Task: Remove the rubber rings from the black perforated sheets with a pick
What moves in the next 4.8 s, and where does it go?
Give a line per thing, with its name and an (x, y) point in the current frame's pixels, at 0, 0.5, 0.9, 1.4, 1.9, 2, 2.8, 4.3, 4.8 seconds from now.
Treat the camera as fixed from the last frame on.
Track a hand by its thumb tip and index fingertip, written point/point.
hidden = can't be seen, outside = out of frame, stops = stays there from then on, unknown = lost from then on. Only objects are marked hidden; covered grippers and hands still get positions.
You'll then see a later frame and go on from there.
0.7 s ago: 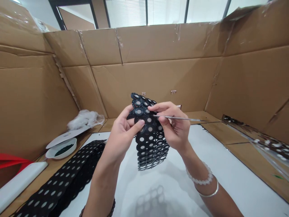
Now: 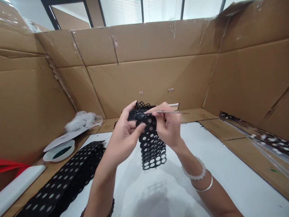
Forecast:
black perforated sheet with rubber rings: (149, 134) (152, 127) (148, 139) (141, 131) (151, 131) (149, 137) (140, 134) (144, 137) (154, 134)
thin metal pick: (165, 112) (181, 102) (160, 128) (157, 133) (176, 112) (167, 116) (154, 135) (158, 149) (190, 108)
left hand: (147, 124)/(137, 102) (156, 123)/(155, 118) (150, 121)/(146, 111) (149, 126)/(150, 108) (154, 128)/(159, 120) (156, 127)/(156, 119) (146, 122)/(147, 112) (147, 125)/(150, 108) (151, 123)/(153, 110)
right hand: (155, 110)/(149, 118) (167, 102)/(161, 105) (147, 121)/(145, 128) (148, 119)/(148, 131) (158, 111)/(160, 116) (154, 114)/(154, 120) (149, 121)/(148, 133) (149, 126)/(146, 141) (166, 108)/(172, 116)

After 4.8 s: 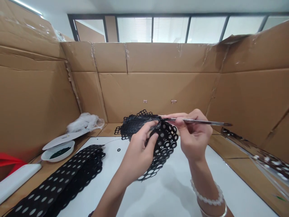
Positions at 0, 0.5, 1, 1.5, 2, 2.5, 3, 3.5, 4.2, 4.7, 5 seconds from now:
black perforated sheet with rubber rings: (160, 142) (154, 140) (152, 139) (153, 144) (151, 142) (150, 143) (147, 139) (146, 140) (152, 146) (154, 135) (156, 137)
thin metal pick: (196, 122) (182, 132) (173, 134) (180, 136) (172, 141) (171, 135) (176, 129) (168, 137) (172, 125) (173, 131) (172, 132)
left hand: (158, 132)/(160, 120) (153, 123)/(153, 114) (157, 130)/(154, 115) (152, 127)/(153, 124) (156, 134)/(155, 123) (154, 134)/(157, 124) (150, 131)/(155, 125) (153, 129)/(156, 121) (156, 133)/(158, 135) (151, 125)/(153, 115) (156, 130)/(156, 115)
right hand: (174, 119)/(179, 127) (165, 125)/(168, 137) (163, 125)/(159, 132) (162, 128)/(163, 139) (160, 127)/(159, 140) (161, 126)/(158, 134) (162, 125)/(160, 134) (154, 129)/(155, 140) (164, 123)/(163, 131) (159, 126)/(161, 135) (160, 127)/(160, 135)

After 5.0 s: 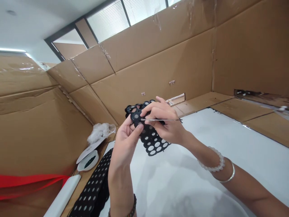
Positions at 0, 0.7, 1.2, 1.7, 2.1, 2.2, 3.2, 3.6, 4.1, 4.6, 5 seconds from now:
black perforated sheet with rubber rings: (147, 129) (152, 129) (152, 127) (147, 117) (154, 127) (154, 126) (141, 123) (153, 126) (146, 133) (144, 132) (152, 132)
thin metal pick: (161, 119) (163, 124) (168, 108) (158, 133) (170, 106) (181, 98) (157, 129) (179, 98) (158, 129) (152, 137) (164, 111)
left hand: (146, 122)/(143, 107) (153, 122)/(151, 107) (144, 118)/(139, 104) (151, 121)/(145, 106) (151, 120)/(148, 106) (151, 122)/(148, 108) (150, 128)/(140, 107) (154, 130)/(151, 116) (152, 128)/(148, 117) (152, 131)/(150, 123) (154, 128)/(152, 116)
right hand: (148, 118)/(150, 126) (150, 118)/(149, 126) (153, 110)/(157, 117) (150, 115)/(151, 126) (160, 103)/(159, 112) (161, 100)/(162, 110) (146, 118)/(148, 127) (158, 104)/(158, 112) (147, 122)/(148, 132) (144, 121)/(144, 131) (153, 112)/(151, 122)

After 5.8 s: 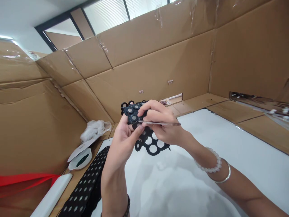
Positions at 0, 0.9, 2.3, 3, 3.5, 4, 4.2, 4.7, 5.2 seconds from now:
black perforated sheet with rubber rings: (143, 128) (143, 127) (136, 122) (137, 120) (142, 134) (138, 130) (140, 134) (143, 131) (137, 126)
thin metal pick: (159, 123) (168, 110) (161, 127) (156, 125) (156, 121) (154, 128) (152, 135) (156, 115) (155, 118)
left hand: (147, 122)/(142, 106) (140, 123)/(130, 102) (143, 128)/(137, 110) (145, 126)/(136, 104) (144, 127)/(143, 121) (147, 124)/(141, 115) (145, 126)/(142, 112) (148, 126)/(144, 115) (147, 126)/(139, 107)
right hand: (146, 119)/(150, 130) (149, 114)/(154, 122) (146, 120)/(148, 130) (145, 118)/(145, 127) (144, 117)/(145, 126) (142, 123)/(142, 130) (140, 125)/(140, 132) (146, 113)/(144, 122) (140, 121)/(146, 130)

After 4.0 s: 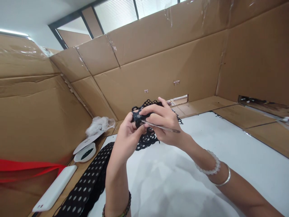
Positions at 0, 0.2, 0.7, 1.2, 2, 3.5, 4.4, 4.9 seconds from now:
black perforated sheet with rubber rings: (144, 128) (146, 131) (149, 128) (144, 124) (144, 117) (142, 122) (156, 118) (168, 128)
thin metal pick: (160, 127) (157, 133) (163, 114) (163, 117) (159, 133) (174, 123) (201, 92) (196, 98)
left hand: (154, 122)/(148, 113) (151, 124)/(148, 110) (154, 124)/(151, 113) (153, 124)/(146, 105) (151, 127)/(147, 104) (146, 123)/(142, 110) (158, 127)/(153, 106) (166, 119)/(168, 115)
right hand: (149, 121)/(148, 127) (147, 122)/(146, 130) (153, 112)/(151, 120) (148, 119)/(153, 128) (146, 121)/(147, 129) (153, 119)/(154, 129) (172, 99)/(173, 109) (196, 103)/(201, 104)

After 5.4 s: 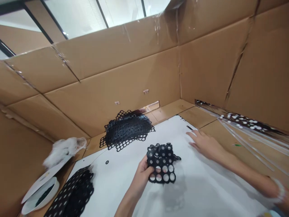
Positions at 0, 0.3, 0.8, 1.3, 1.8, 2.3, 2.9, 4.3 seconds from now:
black perforated sheet with rubber rings: (162, 163) (162, 175) (161, 174) (149, 193) (122, 212) (126, 209) (131, 203) (131, 206)
left hand: (155, 167)/(158, 151) (156, 178)/(162, 171) (159, 186)/(159, 178) (144, 210)/(143, 194) (115, 206)/(120, 193) (116, 208)/(121, 197) (123, 212)/(126, 206) unknown
right hand: (191, 142)/(187, 137) (163, 174)/(162, 168) (156, 168)/(164, 178) unknown

